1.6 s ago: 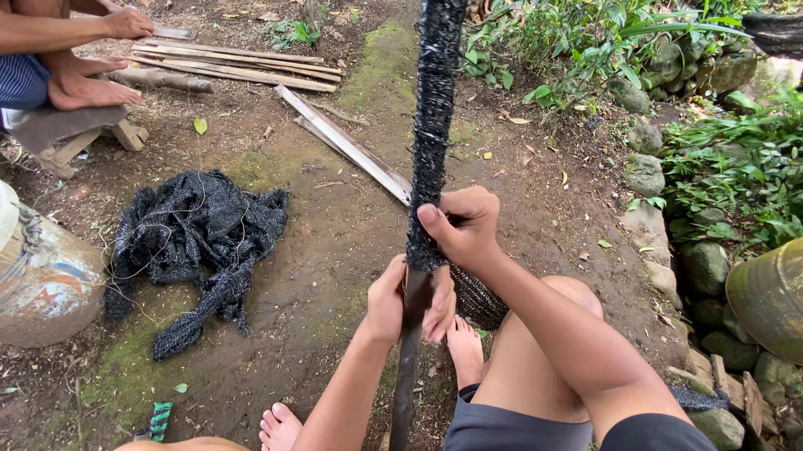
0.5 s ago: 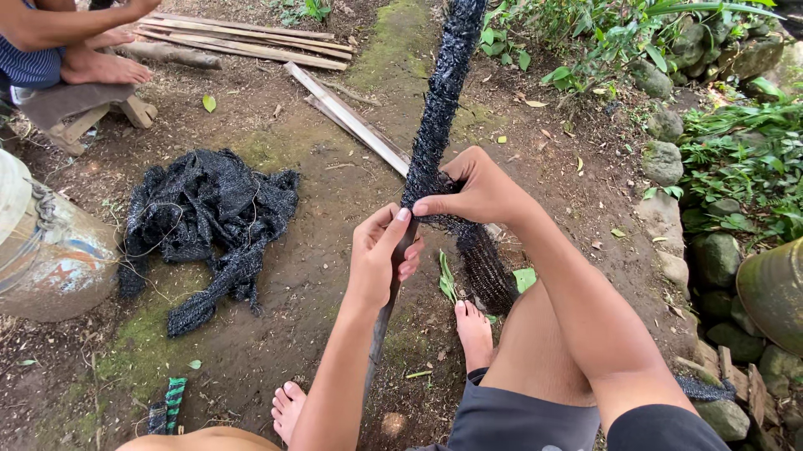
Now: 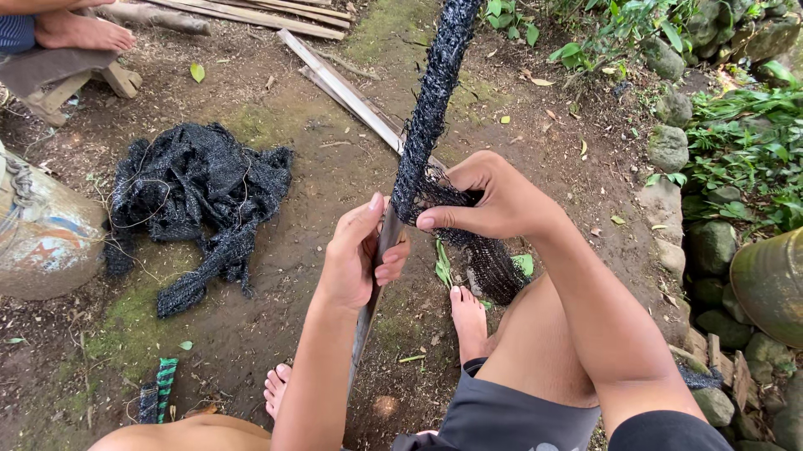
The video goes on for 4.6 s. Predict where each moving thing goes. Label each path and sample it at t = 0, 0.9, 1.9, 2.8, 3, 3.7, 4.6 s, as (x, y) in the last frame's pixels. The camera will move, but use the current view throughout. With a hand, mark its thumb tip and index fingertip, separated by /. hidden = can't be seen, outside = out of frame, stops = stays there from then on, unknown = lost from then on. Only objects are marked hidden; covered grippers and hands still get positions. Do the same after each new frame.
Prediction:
flat bamboo stick partly wrapped in netting: (401, 207) (416, 222) (381, 198) (371, 200) (373, 200) (372, 202) (377, 198)
strip of black shade netting: (429, 200) (439, 219) (403, 212) (393, 219) (390, 223) (395, 220) (400, 213)
left hand: (373, 198)/(401, 221) (429, 250)/(423, 267) (382, 200)/(387, 190) (376, 202)/(375, 182) (379, 204)/(374, 181) (379, 205)/(374, 181) (385, 203)/(381, 179)
right hand: (422, 223)/(446, 213) (421, 244)/(425, 231) (386, 228)/(397, 208) (397, 198)/(400, 192) (389, 207)/(398, 202) (391, 214)/(393, 194) (395, 190)/(397, 183)

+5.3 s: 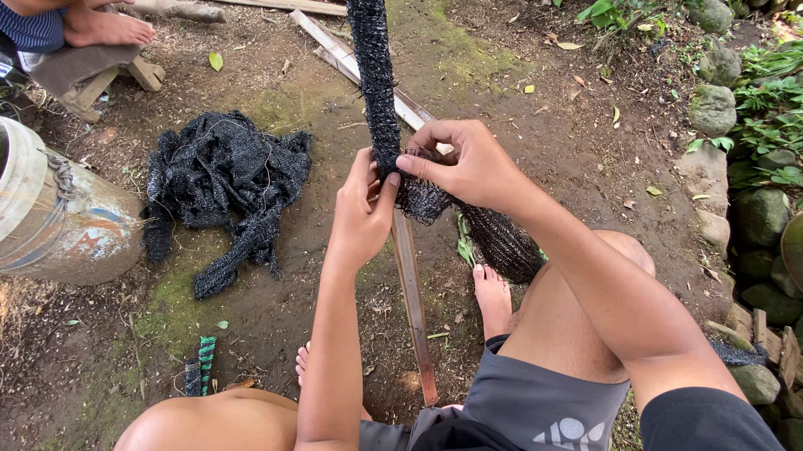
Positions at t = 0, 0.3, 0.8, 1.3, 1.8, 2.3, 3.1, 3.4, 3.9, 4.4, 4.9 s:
flat bamboo stick partly wrapped in netting: (389, 173) (394, 172) (384, 174) (382, 182) (368, 181) (376, 179) (379, 182) stops
strip of black shade netting: (417, 193) (419, 192) (411, 195) (401, 209) (391, 214) (400, 203) stops
left hand: (398, 172)/(392, 152) (396, 158)/(401, 138) (359, 152)/(393, 139) (337, 160)/(395, 144) (341, 160)/(383, 147) (353, 157)/(388, 152) (363, 153)/(381, 170) (370, 151)/(381, 172) (372, 152)/(379, 170) (364, 163)/(379, 170) (373, 165)/(391, 173)
right hand: (404, 165)/(413, 161) (406, 154)/(412, 151) (397, 176)/(402, 170) (383, 192)/(377, 180) (378, 193)/(371, 186) (394, 179)/(392, 182) (399, 177)/(401, 183) (400, 174)/(405, 175) (400, 179)/(402, 178) (397, 188)/(397, 182) (395, 188)/(403, 180)

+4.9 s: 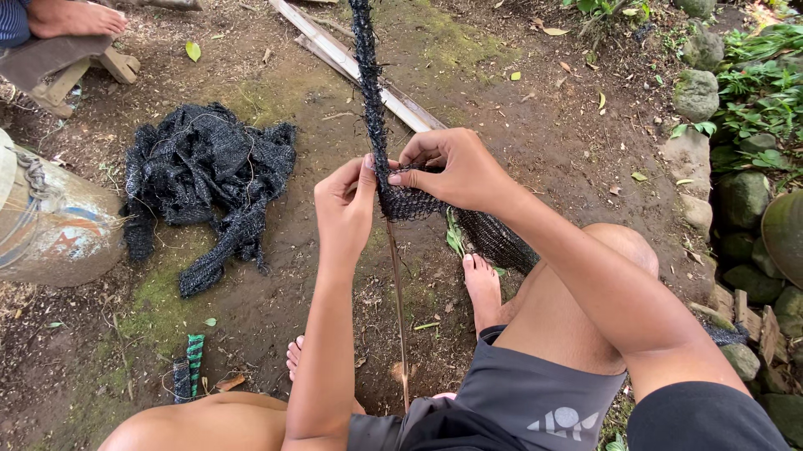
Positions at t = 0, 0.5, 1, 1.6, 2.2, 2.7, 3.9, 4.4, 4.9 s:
flat bamboo stick partly wrapped in netting: (381, 175) (378, 178) (365, 184) (364, 186) (366, 189) (363, 192) (367, 184) stops
strip of black shade netting: (404, 198) (399, 205) (388, 210) (387, 211) (384, 216) (383, 221) (385, 205) stops
left hand: (372, 158)/(389, 166) (371, 180)/(379, 172) (360, 175)/(369, 169) (357, 173)/(374, 166) (364, 175)/(379, 159) (366, 191)/(373, 173) (373, 186)/(378, 160) (379, 186)/(375, 160) (368, 186)/(373, 163)
right hand: (394, 181)/(402, 173) (386, 183)/(399, 184) (389, 191)/(392, 193) (385, 193)/(386, 193) (372, 203)/(373, 201) (372, 205)/(371, 200) (388, 190)/(391, 190) stops

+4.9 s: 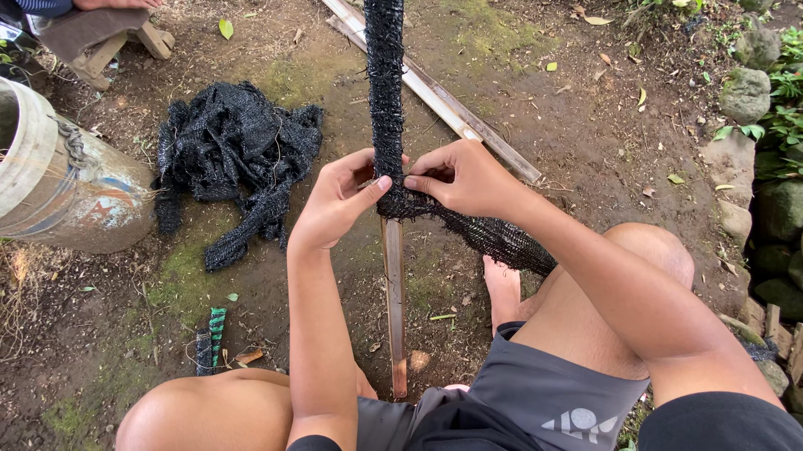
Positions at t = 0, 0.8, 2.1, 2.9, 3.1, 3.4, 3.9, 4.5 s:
strip of black shade netting: (404, 200) (407, 201) (400, 207) (393, 208) (391, 207) (392, 204) (392, 210) (396, 227)
left hand: (392, 181)/(399, 158) (387, 180)/(391, 150) (376, 160)/(393, 159) (375, 149)/(385, 155) (372, 147)/(382, 154) (372, 146)/(382, 153) (369, 152)/(380, 161) (379, 164)/(398, 173)
right hand: (410, 184)/(411, 183) (410, 187)/(408, 184) (401, 199)/(401, 194) (398, 205)/(401, 204) (400, 204)/(404, 203) (402, 200)/(403, 198) (402, 200)/(406, 200) (397, 208)/(395, 199)

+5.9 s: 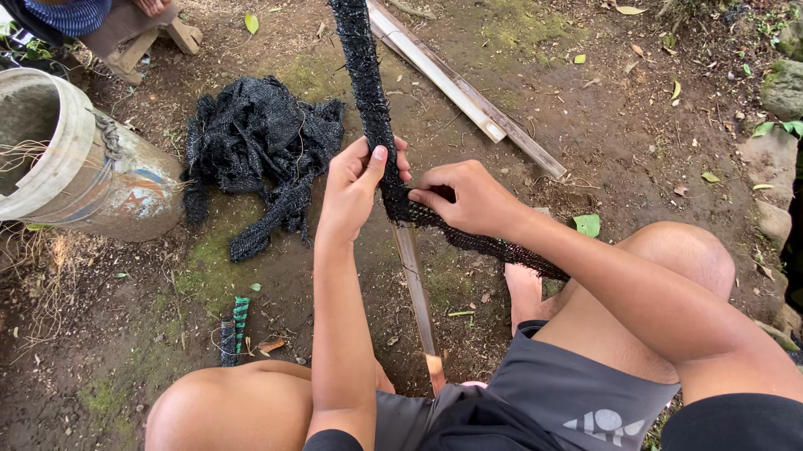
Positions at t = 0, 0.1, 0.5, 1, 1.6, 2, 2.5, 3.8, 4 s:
flat bamboo stick partly wrapped in netting: (389, 175) (389, 175) (387, 167) (379, 165) (377, 177) (362, 177) (351, 184) (397, 194) (397, 192)
strip of black shade netting: (406, 207) (406, 208) (407, 205) (405, 212) (404, 224) (391, 225) (386, 235) (414, 236) (417, 235)
left hand: (385, 144)/(402, 145) (385, 144)/(403, 146) (384, 135)/(403, 141) (389, 136)/(394, 146) (380, 123)/(379, 162) (374, 134)/(353, 170) (355, 141)/(343, 182) (398, 140)/(408, 168) (388, 134)/(407, 135)
right hand: (415, 200)/(418, 194) (414, 199)/(418, 193) (411, 191)/(414, 182) (410, 199)/(408, 192) (401, 213)/(400, 203) (402, 222)/(399, 215) (402, 229)/(399, 221) (410, 220)/(411, 219) (413, 222)/(411, 217)

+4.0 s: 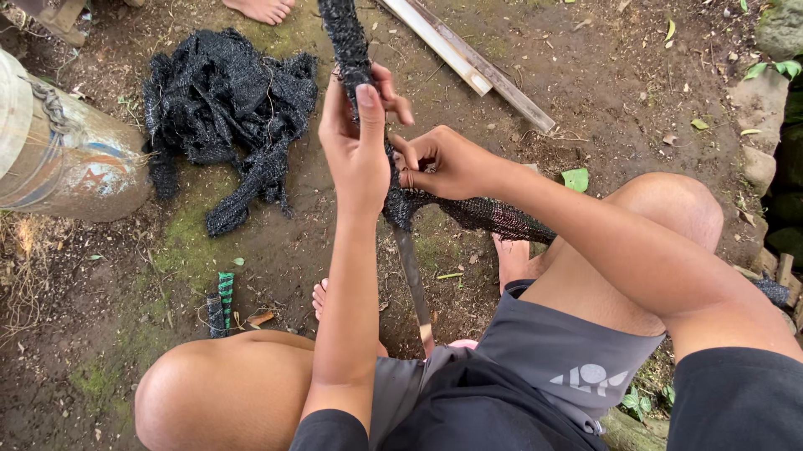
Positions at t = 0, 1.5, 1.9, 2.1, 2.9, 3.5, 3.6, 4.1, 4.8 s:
flat bamboo stick partly wrapped in netting: (379, 153) (342, 153) (334, 155) (326, 153) (341, 144) (356, 162) (355, 154) (402, 73) (320, 16)
strip of black shade netting: (404, 200) (378, 209) (375, 211) (374, 210) (384, 217) (393, 229) (400, 231) (422, 138) (360, 97)
left hand: (363, 82)/(386, 83) (297, 86)/(339, 100) (283, 87)/(329, 103) (281, 83)/(326, 99) (288, 81)/(340, 108) (328, 103)/(360, 119) (313, 89)/(355, 83) outside/(357, 8) outside
right hand: (400, 185)/(396, 180) (381, 200)/(388, 196) (380, 195)/(386, 192) (381, 189)/(383, 185) (398, 186)/(386, 180) (389, 213)/(386, 205) (387, 208)/(386, 200) (416, 101)/(423, 99) (348, 78)/(355, 71)

